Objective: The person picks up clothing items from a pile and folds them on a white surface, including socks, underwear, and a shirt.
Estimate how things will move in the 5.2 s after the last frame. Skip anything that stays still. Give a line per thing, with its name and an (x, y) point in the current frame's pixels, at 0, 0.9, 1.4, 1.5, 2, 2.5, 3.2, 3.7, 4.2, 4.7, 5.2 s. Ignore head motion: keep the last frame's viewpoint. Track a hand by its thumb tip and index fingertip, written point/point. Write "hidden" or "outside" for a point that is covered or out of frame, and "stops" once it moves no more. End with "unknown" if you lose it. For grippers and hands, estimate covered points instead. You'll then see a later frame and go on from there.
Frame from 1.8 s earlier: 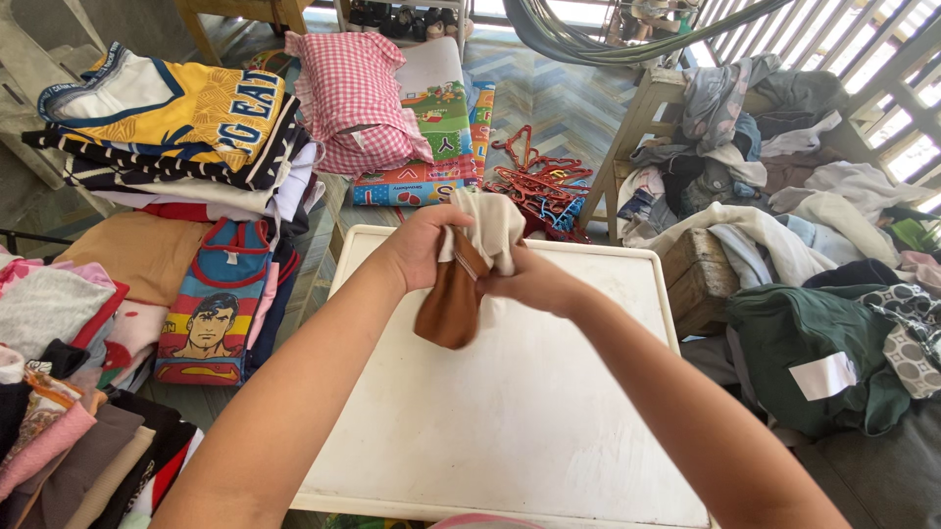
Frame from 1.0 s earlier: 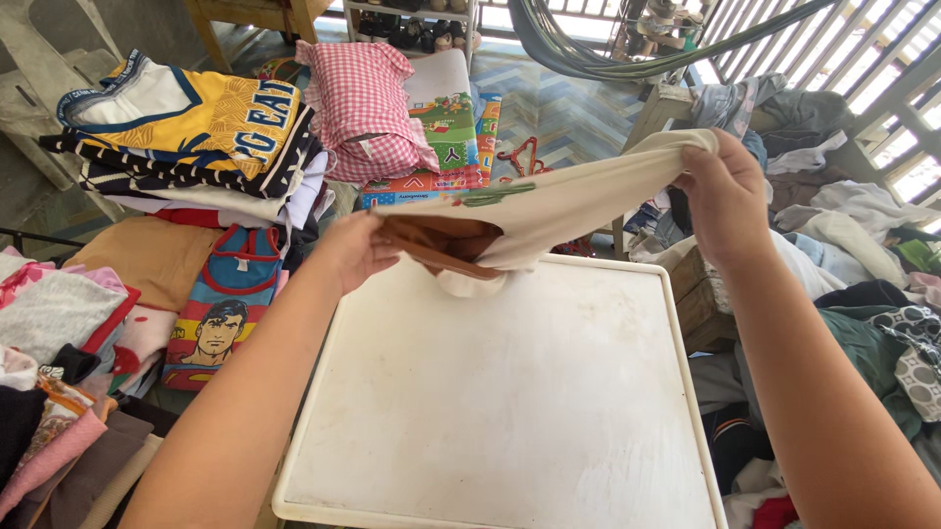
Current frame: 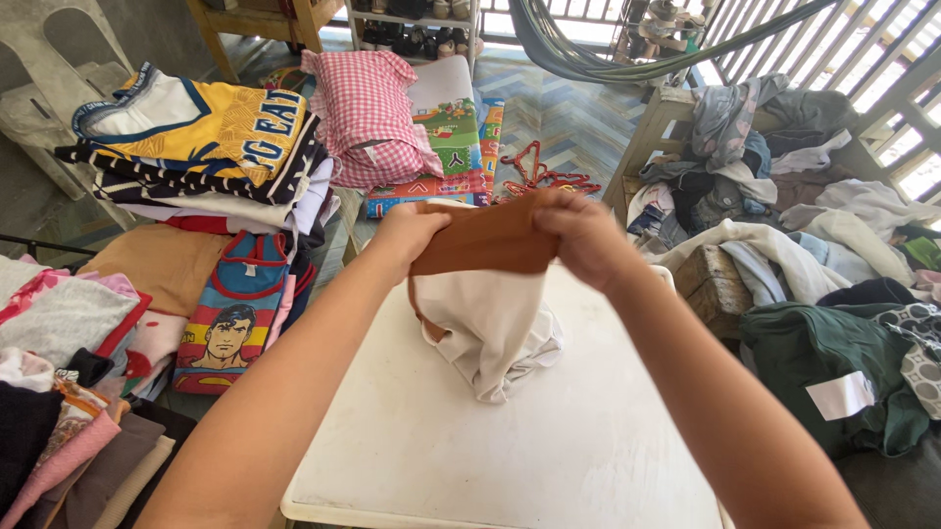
white T-shirt with brown sleeves and cactus print: (485, 301) (472, 303) (454, 294) (456, 282) (497, 265) (488, 309) (498, 293) (500, 295) (498, 290) (504, 296) (510, 291)
left hand: (452, 219)/(458, 214) (417, 220)/(433, 205) (369, 183)/(380, 178) (341, 163)/(353, 157) (370, 141)/(373, 137) (430, 348)/(404, 335) (396, 271)/(393, 259) (409, 294)/(420, 279) (401, 259)/(410, 247) (421, 330)/(444, 317) (422, 294)/(427, 287)
right hand: (537, 213)/(533, 198) (510, 302)/(529, 306) (516, 302)/(508, 305) (574, 240)/(564, 245) (679, 124)/(668, 115) (565, 345)/(555, 314) (587, 337)/(585, 298) (586, 338)/(587, 301) (585, 339)/(581, 301) (586, 340)/(582, 300) (615, 332)/(608, 314)

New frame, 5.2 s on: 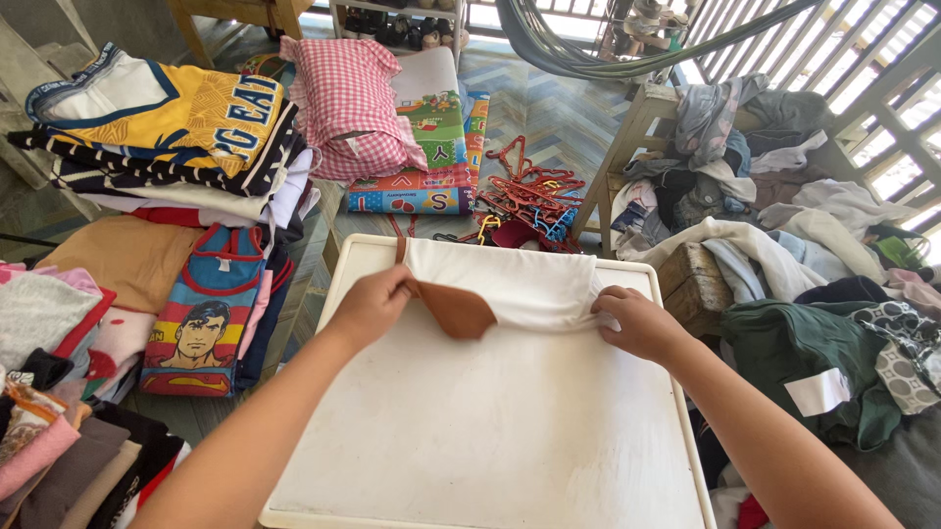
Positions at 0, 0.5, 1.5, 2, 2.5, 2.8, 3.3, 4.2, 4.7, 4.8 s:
white T-shirt with brown sleeves and cactus print: (497, 289) (495, 227) (501, 319) (505, 292) (507, 298) (498, 309) (510, 331) (508, 315) stops
left hand: (407, 293)/(412, 286) (374, 185)/(373, 184) (388, 341)/(399, 346) (391, 286)/(395, 289) (378, 308)/(379, 312) (375, 345)/(374, 330) (438, 311)/(413, 294) (424, 287)/(396, 273) (381, 362)/(391, 336) (384, 366)/(388, 338)
right hand: (601, 330)/(594, 313) (624, 208)/(618, 196) (636, 349)/(624, 342) (610, 316)/(616, 320) (621, 330)/(629, 337) (622, 356)/(631, 343) (595, 328)/(600, 320) (591, 303)/(602, 292) (614, 377)/(608, 373) (625, 385)/(620, 381)

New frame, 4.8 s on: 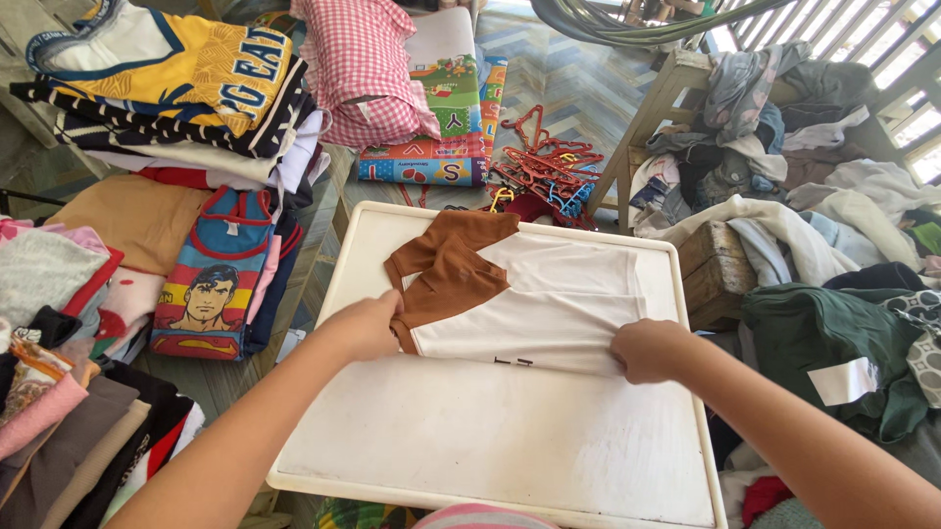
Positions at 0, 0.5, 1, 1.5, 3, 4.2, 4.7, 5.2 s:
white T-shirt with brown sleeves and cactus print: (515, 297) (510, 303) (514, 311) (506, 309) (519, 287) (518, 322) (507, 329) (512, 331)
left hand: (390, 341)/(394, 313) (428, 279)/(411, 253) (415, 277)/(407, 267) (418, 276)/(405, 270) (457, 200)/(447, 195) (421, 339)/(439, 319) (431, 340)/(440, 313) (433, 302)/(430, 275)
right hand: (637, 370)/(632, 366) (475, 270)/(486, 257) (474, 283)/(475, 274) (465, 272)/(471, 263) (617, 258)/(621, 255) (646, 351)/(640, 350) (516, 375)/(500, 321) (493, 293)/(491, 299)

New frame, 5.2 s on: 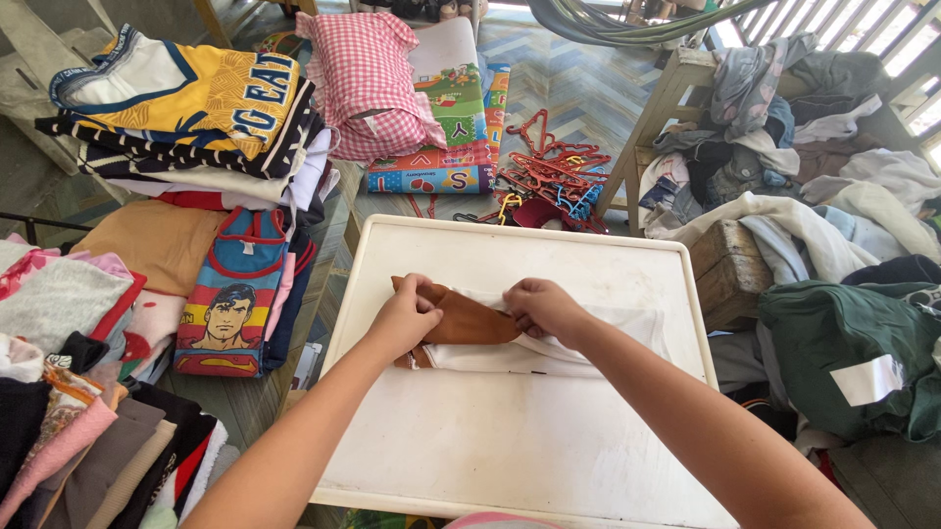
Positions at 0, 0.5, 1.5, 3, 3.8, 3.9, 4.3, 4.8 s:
white T-shirt with brown sleeves and cactus print: (522, 338) (523, 330) (449, 328) (408, 336) (374, 244) (328, 208) (47, 237) outside
left hand: (442, 312)/(438, 285) (456, 325)/(458, 298) (391, 276)/(422, 288) (364, 281)/(399, 279) (337, 188)/(372, 194) (259, 134)/(306, 139) outside outside
right hand: (501, 301)/(500, 307) (561, 311)/(574, 278) (450, 294)/(451, 290) (437, 291)/(432, 268) (392, 210)/(400, 230) (373, 157)/(341, 187) (73, 204)/(79, 196) (37, 263)/(33, 249)

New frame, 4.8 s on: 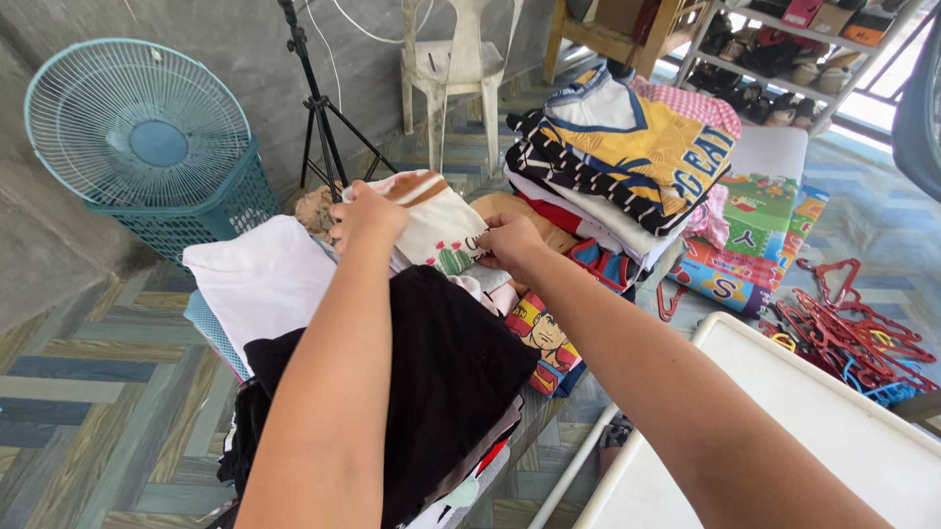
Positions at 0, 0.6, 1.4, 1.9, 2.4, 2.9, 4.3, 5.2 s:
white T-shirt with brown sleeves and cactus print: (434, 225) (442, 241) hidden hidden hidden hidden (512, 290) (512, 290)
left hand: (396, 217)/(365, 182) (460, 211)/(439, 191) outside unknown
right hand: (477, 240)/(475, 227) (537, 217)/(532, 209) unknown

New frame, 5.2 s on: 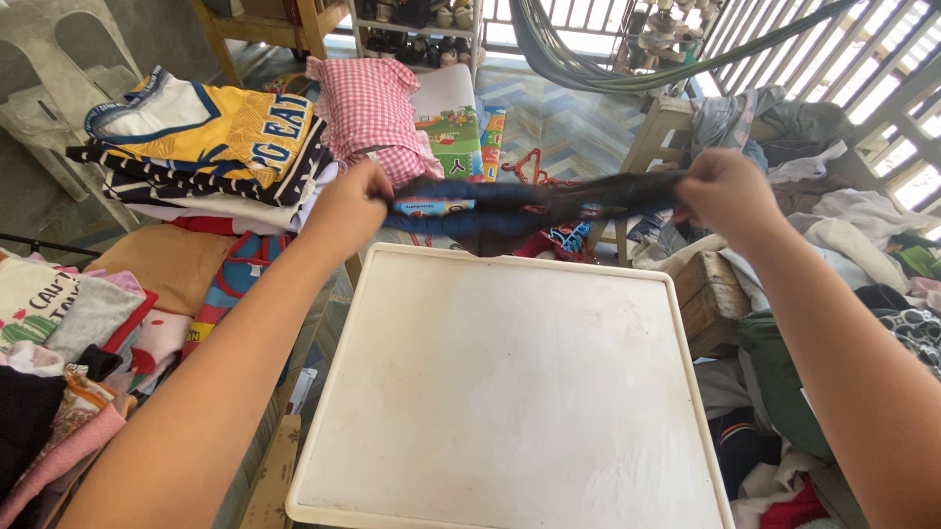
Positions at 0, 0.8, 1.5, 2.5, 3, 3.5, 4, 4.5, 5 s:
dark briefs with blue waistband: (515, 210) (507, 287) (517, 355) (522, 362) (520, 369) (513, 364) (504, 354) (495, 329) (496, 320)
left hand: (376, 208)/(385, 194) (385, 327)/(380, 307) (469, 312)/(459, 306) (498, 294)/(500, 289) (507, 313)/(518, 313) (476, 304)/(483, 300) (462, 307)/(455, 301) (427, 275)/(413, 287) (403, 298)/(415, 272)
right hand: (687, 181)/(691, 185) (633, 313)/(638, 299) (644, 344)/(637, 325) (636, 350)/(630, 343) (636, 352)/(636, 347) (598, 326)/(628, 337) (590, 280)/(590, 281) (504, 270)/(506, 245) (566, 303)/(526, 275)

